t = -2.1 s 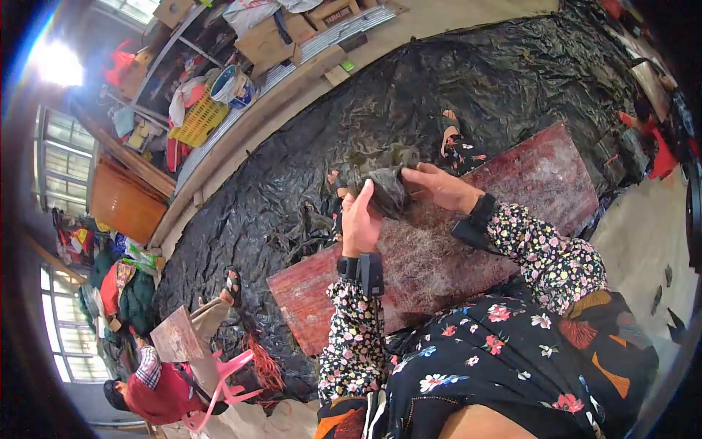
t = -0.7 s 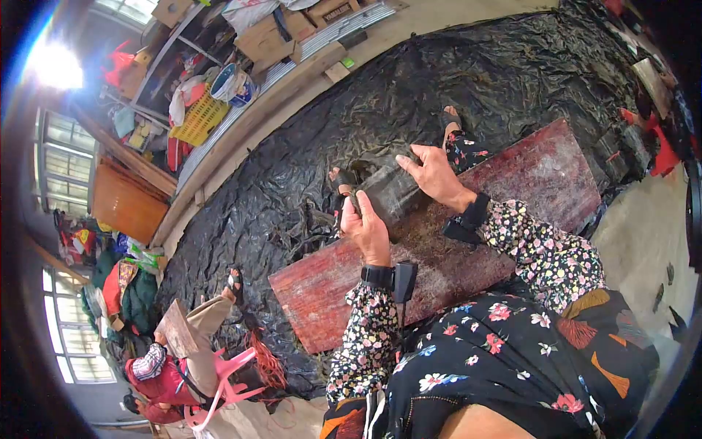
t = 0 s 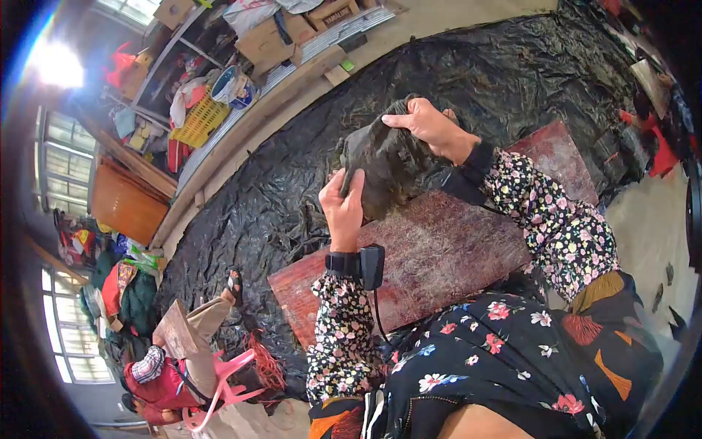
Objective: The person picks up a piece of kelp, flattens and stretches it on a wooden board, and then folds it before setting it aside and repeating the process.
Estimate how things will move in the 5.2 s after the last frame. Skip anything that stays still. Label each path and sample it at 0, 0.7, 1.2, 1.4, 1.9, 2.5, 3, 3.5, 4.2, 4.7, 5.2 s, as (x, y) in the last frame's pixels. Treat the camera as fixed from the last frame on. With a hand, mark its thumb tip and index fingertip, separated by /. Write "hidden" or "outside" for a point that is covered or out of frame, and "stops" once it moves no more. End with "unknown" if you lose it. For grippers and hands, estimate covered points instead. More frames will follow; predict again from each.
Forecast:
wide dark green kelp sheet: (386, 165) (352, 127) (258, 39) (515, 31) (422, 197) (378, 290) (352, 293) (347, 310) (348, 315) (360, 302) (354, 301)

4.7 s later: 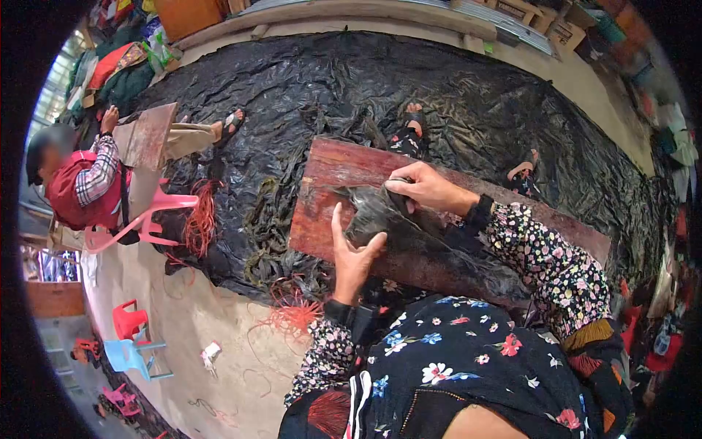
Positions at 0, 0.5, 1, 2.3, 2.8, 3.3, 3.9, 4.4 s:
wide dark green kelp sheet: (430, 239) (428, 235) (430, 222) (433, 227) (432, 231) (452, 242) (448, 227) (453, 235)
left hand: (383, 234)/(347, 207) (385, 224)/(325, 195) (414, 241)/(381, 201) (416, 237)/(409, 223) (398, 253)/(384, 220) (383, 227)/(392, 229) (364, 241)/(328, 213) (428, 248)/(416, 216)
right hand: (387, 187)/(391, 199) (420, 202)/(414, 214) (421, 208)/(421, 199) (437, 222)/(426, 174) (445, 219)/(429, 204) (434, 185)/(429, 186) (441, 214)/(444, 220) (464, 217)/(441, 181)

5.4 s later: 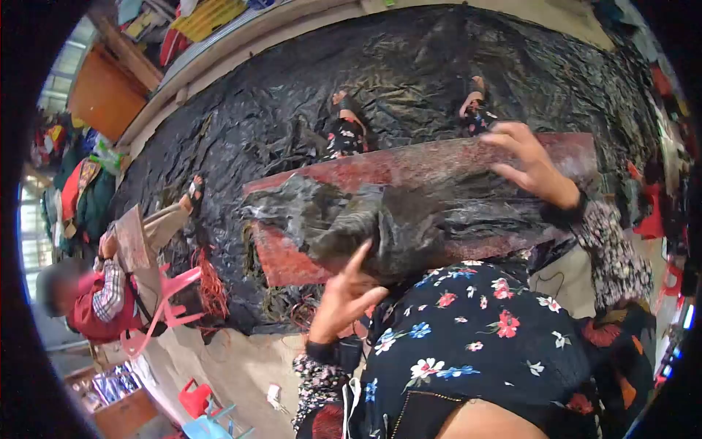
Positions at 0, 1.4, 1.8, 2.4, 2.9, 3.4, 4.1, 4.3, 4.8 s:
wide dark green kelp sheet: (422, 219) (493, 202) (450, 208) (391, 227) (393, 221) (402, 218) (435, 211) (443, 206) (458, 201)
left hand: (373, 282)/(356, 244) (383, 260)/(377, 203) (378, 232)/(377, 203) (385, 235)/(385, 209) (385, 235)/(385, 209) (386, 238)/(364, 187) (403, 237)/(406, 197) (416, 238)/(425, 199) (437, 227)/(442, 202)
right hand: (498, 171)/(486, 142) (561, 194)/(572, 172) (575, 185)/(577, 174) (360, 199)/(357, 182) (355, 191)/(345, 185) (368, 165)/(364, 159) (455, 195)/(455, 185) (474, 213)/(471, 200) (476, 229)/(477, 210)

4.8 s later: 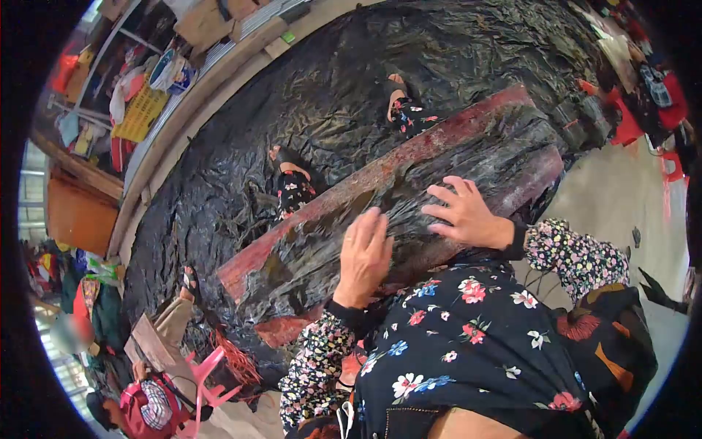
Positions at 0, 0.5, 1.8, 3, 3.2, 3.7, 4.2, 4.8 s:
wide dark green kelp sheet: (406, 211) (428, 198) (449, 181) (459, 177) (449, 183) (448, 185) (421, 201) (404, 212)
left hand: (395, 244)/(388, 219) (420, 224)/(430, 195) (447, 194)/(434, 141) (479, 204)/(490, 162) (481, 208)/(492, 168) (460, 211)/(472, 169) (404, 198)/(419, 177) (393, 251)/(396, 197)
right hand: (435, 229)/(429, 211) (466, 144)/(474, 137) (476, 199)/(474, 165) (518, 141)/(516, 128) (510, 141)/(504, 120) (523, 181)/(528, 174) (486, 199)/(485, 186) (448, 237)/(444, 229)

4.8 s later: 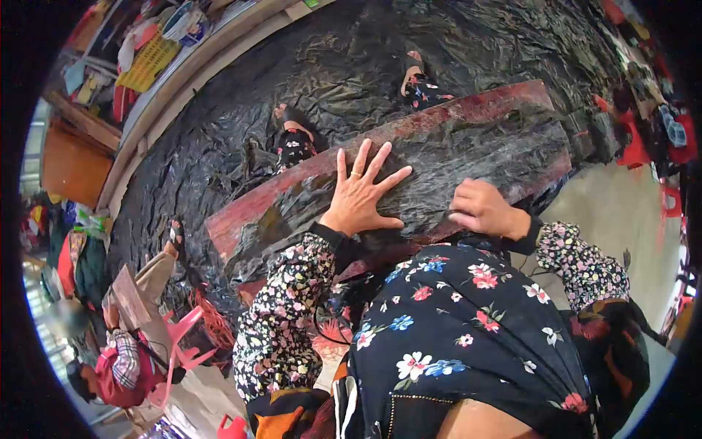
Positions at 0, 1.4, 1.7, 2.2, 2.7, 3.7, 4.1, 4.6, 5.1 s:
wide dark green kelp sheet: (417, 187) (334, 218) (337, 223) (337, 212) (346, 217) (336, 228) (320, 228) (325, 226) (323, 234)
left hand: (399, 225)/(411, 169) (287, 270)/(267, 247) (302, 279)/(267, 244) (303, 278)/(266, 242) (307, 287)/(267, 243) (319, 286)/(318, 279) (291, 285)/(286, 283) (266, 267)/(241, 259) (274, 275)/(239, 259)
right hand: (457, 219)/(455, 210) (332, 259)/(305, 257) (334, 275)/(293, 263) (330, 257)/(320, 254) (357, 262)/(350, 257) (290, 284)/(284, 277) (288, 269)/(261, 260) (315, 273)/(277, 254) (329, 290)/(288, 269)

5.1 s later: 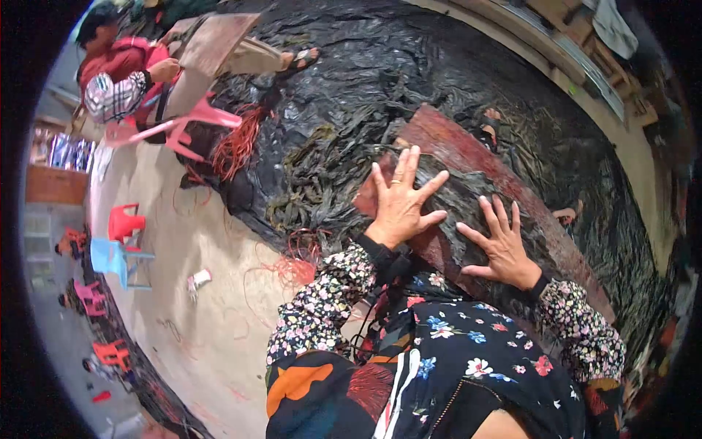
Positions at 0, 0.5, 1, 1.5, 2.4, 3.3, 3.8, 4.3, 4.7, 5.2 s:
narrow dark kelp strip: hidden hidden (331, 133) (332, 117) outside (575, 279) (542, 247) (584, 226) (607, 229) (609, 249)
left hand: (444, 213)/(447, 173) (327, 166)/(321, 156) (353, 143)/(357, 138) (328, 106)/(332, 101) unknown
right hand: (465, 269)/(462, 225) (473, 257)/(470, 218) (568, 216)/(572, 201) (576, 206)/(577, 190) (498, 73)/(511, 9) (629, 345)/(633, 339) (549, 258)/(552, 243) (592, 231)/(587, 232) (610, 246)/(615, 240) (620, 260)/(622, 255)

